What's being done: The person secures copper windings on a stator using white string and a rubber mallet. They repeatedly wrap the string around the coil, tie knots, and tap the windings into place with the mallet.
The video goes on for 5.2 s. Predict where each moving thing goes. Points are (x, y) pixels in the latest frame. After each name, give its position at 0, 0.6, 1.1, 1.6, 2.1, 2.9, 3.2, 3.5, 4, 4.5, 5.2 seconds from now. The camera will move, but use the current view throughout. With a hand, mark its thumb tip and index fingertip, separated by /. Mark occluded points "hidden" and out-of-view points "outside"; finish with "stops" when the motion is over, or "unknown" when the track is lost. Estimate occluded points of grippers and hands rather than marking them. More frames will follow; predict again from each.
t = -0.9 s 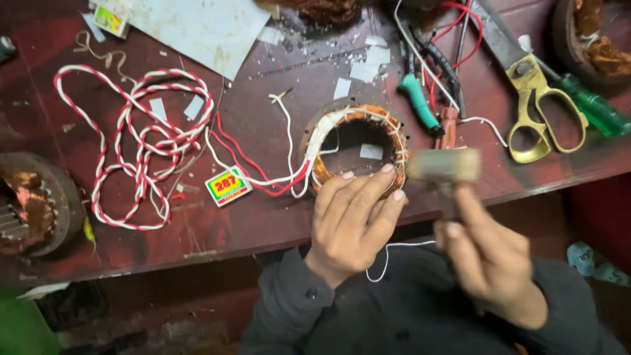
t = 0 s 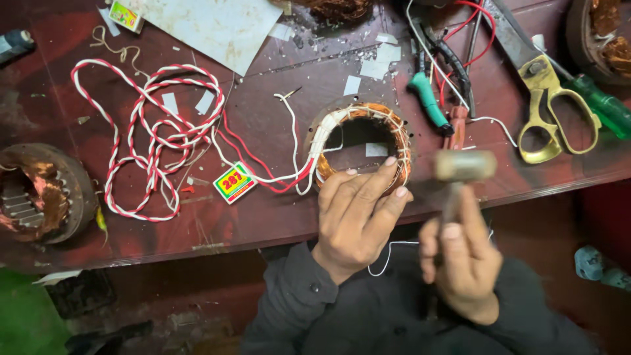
mallet with metal-banded head: (457, 187) (481, 185) (404, 136) (373, 144) (367, 136) (395, 176) (385, 189) (385, 201) (392, 180) (448, 206) (471, 160)
copper-wound stator with lead wires: (361, 148) (359, 158) (341, 169) (348, 175) (352, 177) (351, 163) (355, 163) (359, 161) (359, 167) (367, 164) (365, 165)
white binding string: (389, 249) (389, 249) (379, 248) (418, 259) (388, 254) (394, 258) (379, 259) (371, 272) (354, 252) (367, 217) (366, 228)
left hand: (406, 194)/(401, 186) (394, 218)/(393, 206) (364, 281)/(383, 264) (404, 288)/(415, 282) (332, 292)/(357, 298) (345, 305)/(353, 315) (342, 321)/(352, 326) (353, 338)/(357, 340) (374, 279)/(361, 269) (395, 221)/(322, 173) (406, 234)/(330, 181)
right hand: (448, 235)/(457, 190) (478, 233)/(494, 187) (447, 178)/(431, 109) (408, 168)/(387, 126) (409, 159)/(388, 118) (423, 219)/(406, 190) (428, 225)/(403, 193) (426, 236)/(412, 208) (421, 209)/(414, 172) (495, 248)/(476, 199) (517, 221)/(486, 173)

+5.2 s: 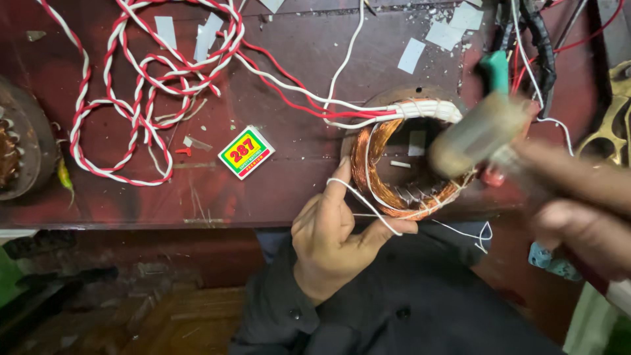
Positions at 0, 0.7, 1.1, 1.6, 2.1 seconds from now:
mallet with metal-banded head: (503, 156) (563, 179) (574, 103) stops
copper-wound stator with lead wires: (410, 153) (415, 157) (412, 149) (412, 149) (410, 135)
white binding string: (370, 209) (373, 213) (335, 246) (410, 220) (400, 200)
left hand: (414, 222)/(343, 157) (415, 229)/(346, 161) (354, 247)/(353, 230) (434, 285)/(443, 267) (400, 197)/(409, 131)
right hand: (521, 220)/(500, 168) (532, 219)/(532, 156) (555, 137)/(581, 102) (399, 179)/(391, 166) (398, 165)/(391, 162)

